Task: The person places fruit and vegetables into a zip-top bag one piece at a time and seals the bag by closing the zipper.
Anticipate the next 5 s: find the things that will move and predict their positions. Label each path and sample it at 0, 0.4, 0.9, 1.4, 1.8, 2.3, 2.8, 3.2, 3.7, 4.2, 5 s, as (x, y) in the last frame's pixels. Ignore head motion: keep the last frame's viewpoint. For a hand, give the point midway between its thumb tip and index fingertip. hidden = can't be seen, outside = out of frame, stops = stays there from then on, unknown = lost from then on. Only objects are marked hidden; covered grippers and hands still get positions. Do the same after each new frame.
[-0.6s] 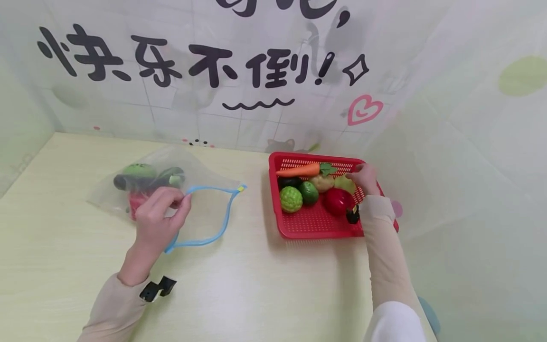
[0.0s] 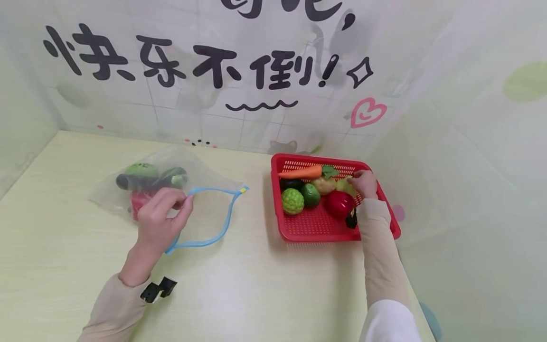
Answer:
yellow-green pear: (346, 186) (346, 186) (345, 183) (342, 183) (345, 181) (349, 170) (310, 179) (244, 207) (201, 220) (177, 216) hidden
right hand: (343, 177) (341, 181) (335, 185) (330, 186) (334, 186) (341, 173) (300, 177) (236, 206) (190, 220) (166, 219) unknown

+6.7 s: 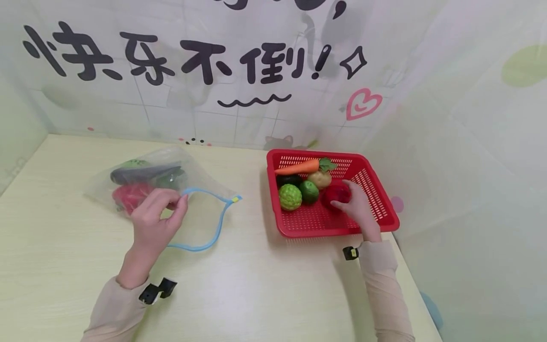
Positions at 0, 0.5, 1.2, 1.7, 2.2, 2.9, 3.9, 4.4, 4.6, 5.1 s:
red bell pepper: (337, 196) (336, 195) (336, 196) (333, 184) (288, 185) (208, 221) (169, 209) (154, 182) (152, 177) (146, 177)
left hand: (175, 200) (173, 200) (173, 200) (176, 200) (174, 201) (169, 198) (168, 198) (167, 198) (164, 197) (165, 193)
right hand: (329, 191) (330, 193) (331, 195) (327, 183) (285, 183) (209, 219) (163, 209) unknown

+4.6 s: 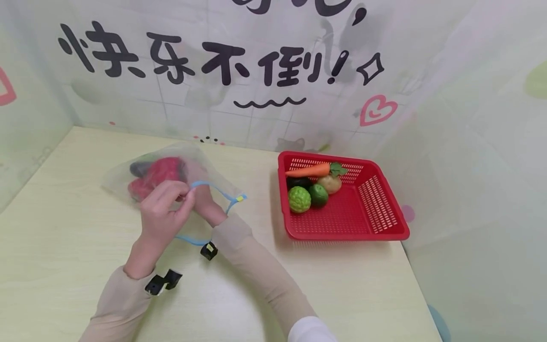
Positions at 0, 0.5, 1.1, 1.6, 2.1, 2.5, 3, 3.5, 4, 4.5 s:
orange carrot with green leaves: (315, 171) (315, 171) (315, 171) (315, 171) (313, 169) (313, 170) (311, 172) (310, 170) (320, 166) (292, 195)
right hand: (184, 196) (183, 208) (291, 185) (324, 170) (314, 168) (313, 170) (312, 173) (312, 173) (322, 174) (298, 199)

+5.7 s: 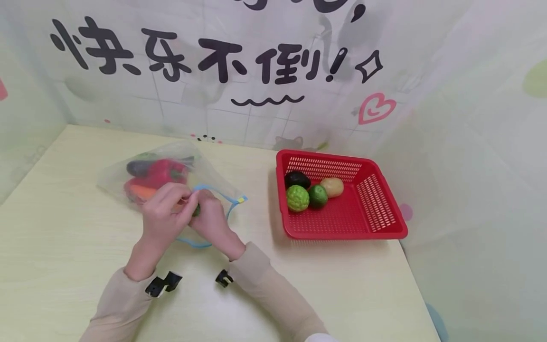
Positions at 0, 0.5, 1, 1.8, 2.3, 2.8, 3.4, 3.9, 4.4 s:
orange carrot with green leaves: (149, 194) (145, 188) (142, 182) stops
beige potato: (332, 187) (332, 187) (332, 187) (332, 187) (332, 187) (331, 187) (329, 186) (329, 187) (337, 177)

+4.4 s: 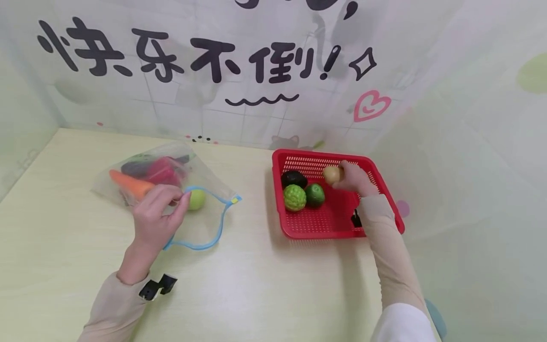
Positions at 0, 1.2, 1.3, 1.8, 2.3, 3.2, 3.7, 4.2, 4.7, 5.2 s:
beige potato: (334, 175) (206, 219) (197, 221) (184, 221) hidden hidden hidden hidden hidden hidden
right hand: (327, 179) (205, 220) (196, 223) (166, 220) (167, 212) (247, 208) (306, 185) (305, 191) (306, 194) (302, 185)

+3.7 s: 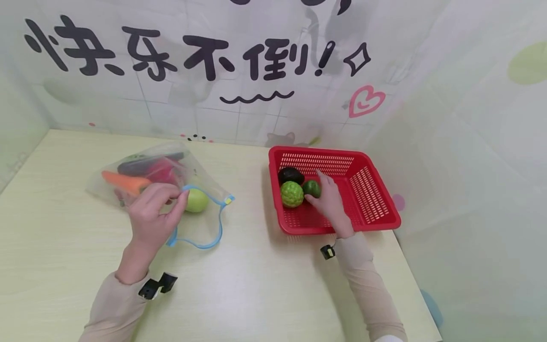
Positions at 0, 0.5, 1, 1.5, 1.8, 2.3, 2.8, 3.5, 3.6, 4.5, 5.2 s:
clear zip-top bag with blue zipper: (163, 186) (163, 187) (163, 186) (162, 186) (162, 185) (160, 184) (159, 184) (158, 179) (159, 176) (159, 160) (174, 170)
yellow-green pear: (196, 200) (196, 200) (196, 200) (196, 200) (196, 200) (196, 200) (196, 200) (196, 200) (196, 200) (188, 181) (198, 189)
red bell pepper: (165, 172) (165, 172) (165, 172) (165, 172) (165, 172) (165, 172) (165, 172) (165, 172) (165, 172) (179, 167) (180, 176)
orange carrot with green leaves: (129, 183) (129, 183) (129, 183) (129, 183) (129, 183) (129, 183) (129, 183) (129, 183) (129, 183) (111, 178) hidden
dark green lime: (312, 190) (310, 189) (311, 191) (309, 183) (260, 191) (188, 214) (181, 220) (176, 217) (175, 211) (151, 175) (163, 182)
left hand: (174, 194) (174, 194) (175, 195) (176, 193) (175, 193) (174, 193) (174, 195) (169, 188) (165, 181) (125, 100) (151, 118)
right hand: (303, 183) (302, 188) (303, 191) (299, 182) (253, 190) (181, 214) (170, 218) (156, 212) (156, 207) (277, 180) (282, 192)

